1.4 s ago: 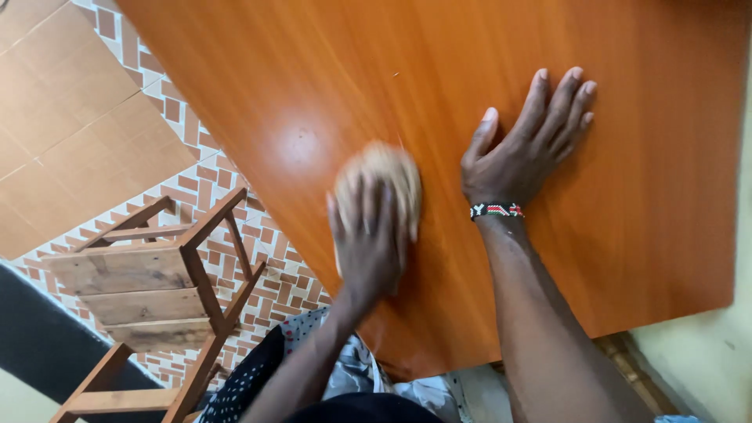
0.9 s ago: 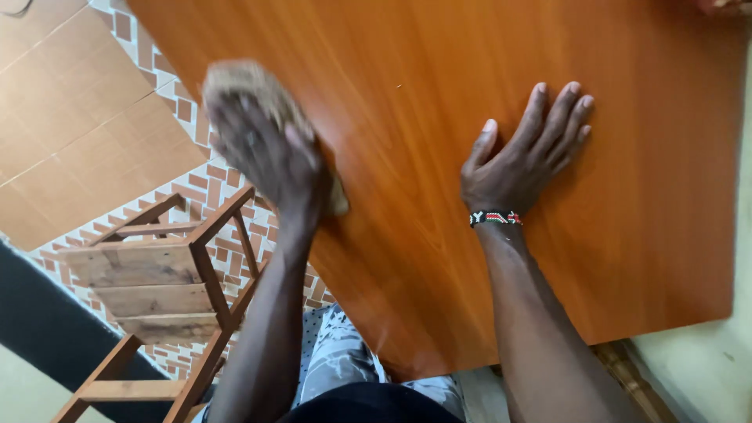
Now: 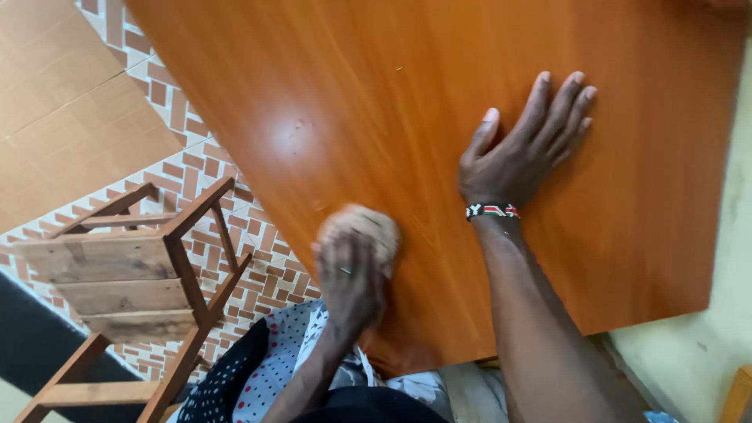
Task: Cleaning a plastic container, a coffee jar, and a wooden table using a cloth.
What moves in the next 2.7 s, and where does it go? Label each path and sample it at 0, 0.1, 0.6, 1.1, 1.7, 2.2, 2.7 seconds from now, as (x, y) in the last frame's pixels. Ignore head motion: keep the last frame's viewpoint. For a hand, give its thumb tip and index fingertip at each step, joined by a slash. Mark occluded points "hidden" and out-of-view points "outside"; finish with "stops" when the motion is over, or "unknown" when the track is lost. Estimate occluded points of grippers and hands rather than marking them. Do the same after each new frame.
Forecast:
beige cleaning cloth: (358, 241) (311, 203) (380, 38) (244, 42) (361, 77) outside (465, 10)
left hand: (372, 258)/(356, 229) (336, 209)/(307, 182) (418, 44)/outside (268, 46)/outside (374, 95)/(364, 42) outside outside
right hand: (497, 109)/(551, 72) (495, 109)/(550, 73) (500, 112)/(556, 77) (503, 101)/(560, 63) (511, 101)/(562, 63) (504, 106)/(550, 65) (510, 117)/(549, 79)

